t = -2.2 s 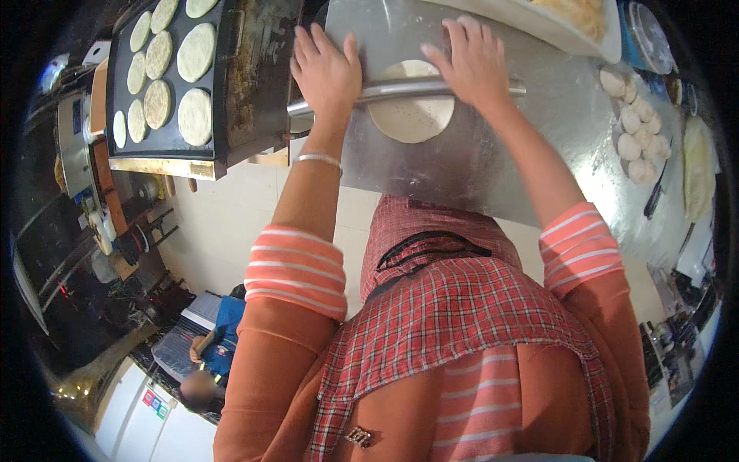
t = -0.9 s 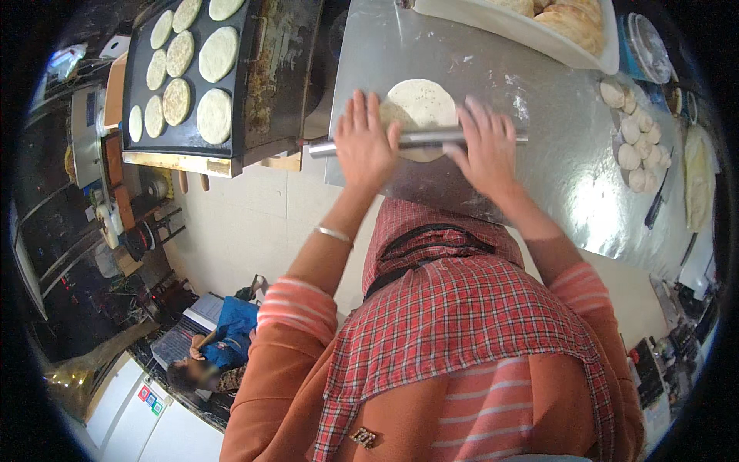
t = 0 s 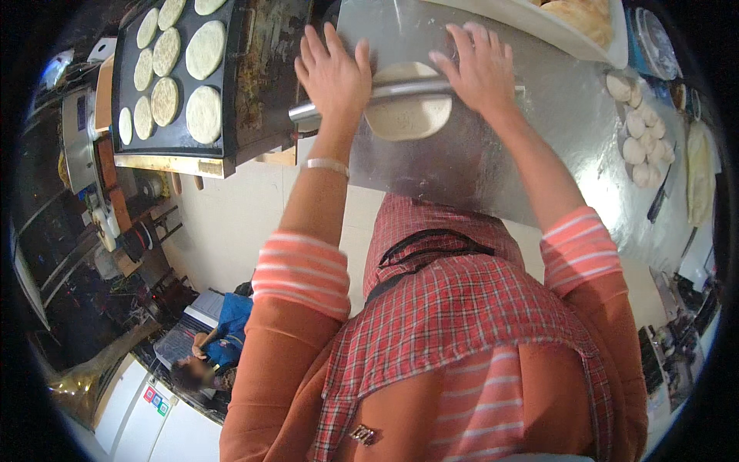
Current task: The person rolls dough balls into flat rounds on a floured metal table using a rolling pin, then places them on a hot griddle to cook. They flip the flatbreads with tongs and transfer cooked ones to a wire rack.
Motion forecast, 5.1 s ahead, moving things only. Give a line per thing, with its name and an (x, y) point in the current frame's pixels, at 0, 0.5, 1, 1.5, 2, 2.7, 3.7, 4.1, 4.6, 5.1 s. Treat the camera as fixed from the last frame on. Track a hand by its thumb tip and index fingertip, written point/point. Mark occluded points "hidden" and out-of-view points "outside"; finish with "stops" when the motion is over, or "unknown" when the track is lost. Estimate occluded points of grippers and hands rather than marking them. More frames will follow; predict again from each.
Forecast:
steel rolling pin: (406, 90) (423, 166) (416, 125) (422, 160) (415, 165) (423, 191) (419, 171) (410, 161) (409, 161) (418, 188)
flat dough round: (408, 102) (419, 110) (426, 128) (429, 119) (416, 132) (419, 135) (430, 127) (415, 134) stops
left hand: (371, 65)/(341, 42) (417, 92)/(401, 99) (373, 88)/(346, 65) (427, 100)/(407, 90) (376, 134)/(355, 110) (404, 124)/(396, 127) (418, 97)/(406, 98) (370, 142)/(352, 122) (386, 122)/(359, 102) (373, 171)/(360, 163)
right hand: (435, 73)/(452, 38) (480, 173)/(475, 150) (454, 100)/(472, 61) (478, 173)/(475, 153) (459, 155)/(468, 126) (477, 187)/(472, 168) (477, 177)/(473, 156) (455, 154)/(463, 121) (459, 172)/(462, 144) (476, 187)/(471, 168)

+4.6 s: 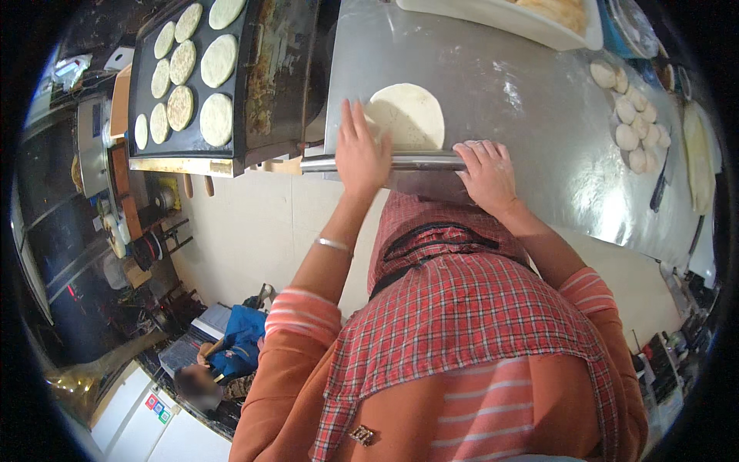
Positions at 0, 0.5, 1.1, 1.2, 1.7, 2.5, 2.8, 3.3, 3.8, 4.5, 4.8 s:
steel rolling pin: (406, 161) (416, 186) (406, 149) (409, 161) (412, 192) (442, 79) (476, 61) stops
flat dough round: (404, 120) (404, 120) (404, 120) (410, 130) (400, 144) (400, 144) (405, 144) (313, 143) (133, 105) (155, 87) (140, 93)
left hand: (383, 124)/(358, 107) (372, 169)/(361, 164) (380, 126)/(358, 101) (394, 113)/(373, 95) (363, 175)/(357, 167) (367, 131)/(348, 106) (399, 140)/(392, 131) (287, 148)/(296, 139) (155, 110)/(151, 101) (165, 88)/(165, 84) (159, 71)/(154, 60)
right hand: (455, 169)/(456, 142) (472, 183)/(465, 163) (449, 147)/(456, 114) (462, 175)/(462, 147) (471, 191)/(463, 172) (503, 123)/(512, 101) (477, 109)/(485, 82) (320, 130)/(320, 129) (163, 66)/(154, 67) (377, 55)/(374, 46) (459, 98)/(466, 83)

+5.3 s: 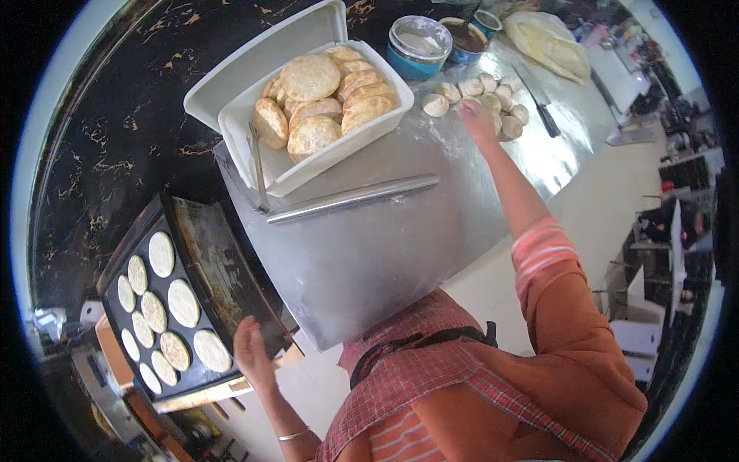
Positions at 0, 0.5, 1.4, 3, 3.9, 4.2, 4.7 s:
steel rolling pin: (353, 196) (353, 196) (352, 197) (318, 186) stops
piece of white dough: (435, 105) (436, 115) (398, 230) (398, 230) (398, 230) (401, 231) (394, 235)
left hand: (254, 332)/(248, 319) (338, 314)/(332, 303) (355, 235)/(329, 242) (403, 207)/(381, 185) (458, 175)/(446, 160) (390, 206)/(378, 188) (388, 244)/(375, 223)
right hand: (459, 110)/(462, 103) (438, 121)/(431, 107) (413, 185)/(404, 167) (430, 143)/(425, 131) (463, 187)/(476, 155) (426, 185)/(436, 147) (424, 195)/(426, 157)

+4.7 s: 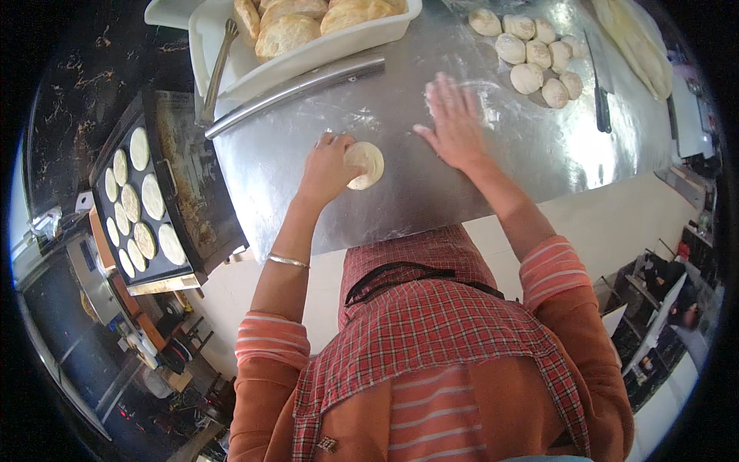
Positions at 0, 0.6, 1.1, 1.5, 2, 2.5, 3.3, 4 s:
piece of white dough: (363, 165) (409, 110) (420, 115) (364, 138) (375, 142) (388, 146) (331, 159) hidden
left hand: (357, 171)/(350, 144) (378, 138)/(375, 133) (420, 104)/(405, 92) (355, 163)/(345, 157) (367, 170)/(367, 157) (376, 137)/(367, 123) (311, 178)/(310, 170) (366, 165)/(345, 132)
right hand: (419, 128)/(436, 85) (402, 129)/(410, 88) (428, 176)/(443, 130) (422, 107)/(429, 78) (364, 126)/(382, 91) (395, 131)/(422, 96) (336, 169)/(334, 127) (429, 137)/(451, 102)

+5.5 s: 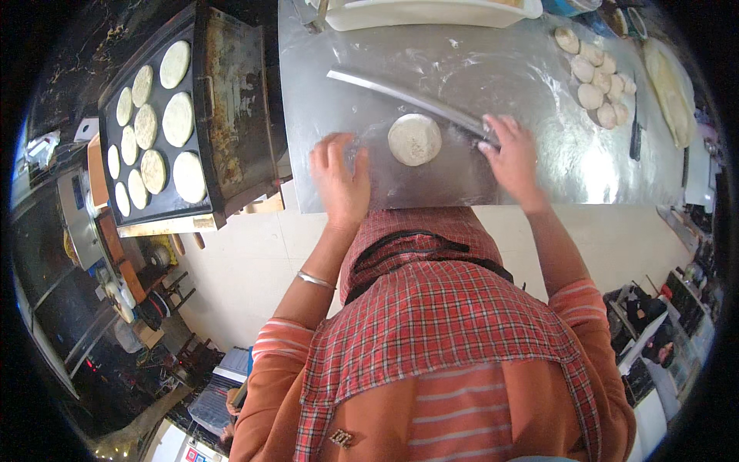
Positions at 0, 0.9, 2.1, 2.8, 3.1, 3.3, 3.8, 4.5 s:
steel rolling pin: (418, 99) (403, 101) (408, 153) (396, 146) (405, 163) (400, 170) (375, 106) (395, 175)
piece of white dough: (415, 140) (415, 140) (403, 136) (393, 127) (397, 131) (370, 131) stops
left hand: (364, 153)/(350, 138) (371, 79)/(348, 52) (382, 128)/(373, 123) (371, 134)/(344, 106) (392, 117)/(379, 116) (360, 152)/(351, 150) (328, 80)/(299, 65) (348, 162)/(338, 158)
right hand: (481, 144)/(484, 116) (435, 84)/(453, 52) (454, 162)/(450, 137) (429, 137)/(437, 104) (459, 159)/(449, 139) (446, 167)/(439, 146) (394, 77)/(413, 47) (438, 167)/(431, 148)

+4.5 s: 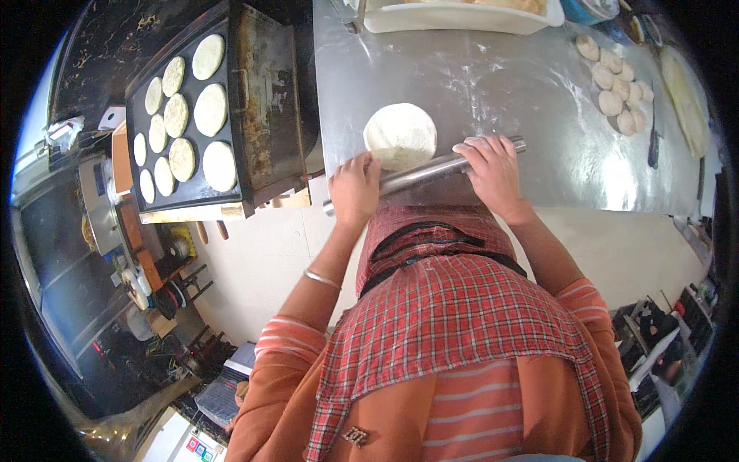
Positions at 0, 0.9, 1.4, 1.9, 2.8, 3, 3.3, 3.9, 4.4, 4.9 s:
steel rolling pin: (424, 173) (419, 162) (404, 137) (414, 148) (400, 122) (408, 146) (418, 176) (395, 117) (419, 177) (396, 119)
piece of white dough: (400, 137) (406, 126) (398, 129) (398, 112) (398, 115) (398, 115) (402, 122) (401, 122) (404, 136) (401, 123)
left hand: (379, 158)/(368, 155) (403, 111)/(382, 111) (356, 119)/(335, 102) (387, 110)/(361, 99) (359, 96)/(329, 79) (385, 105)/(355, 91) (386, 118)/(386, 123) (367, 88)/(345, 66) (381, 132)/(377, 137) (363, 89)/(339, 67)
right hand: (466, 167)/(459, 149) (473, 160)/(463, 142) (432, 122)/(441, 94) (457, 153)/(455, 130) (423, 93)/(434, 64) (448, 155)/(449, 127) (464, 180)/(459, 154) (420, 95)/(431, 61) (467, 175)/(460, 152) (427, 99)/(435, 69)

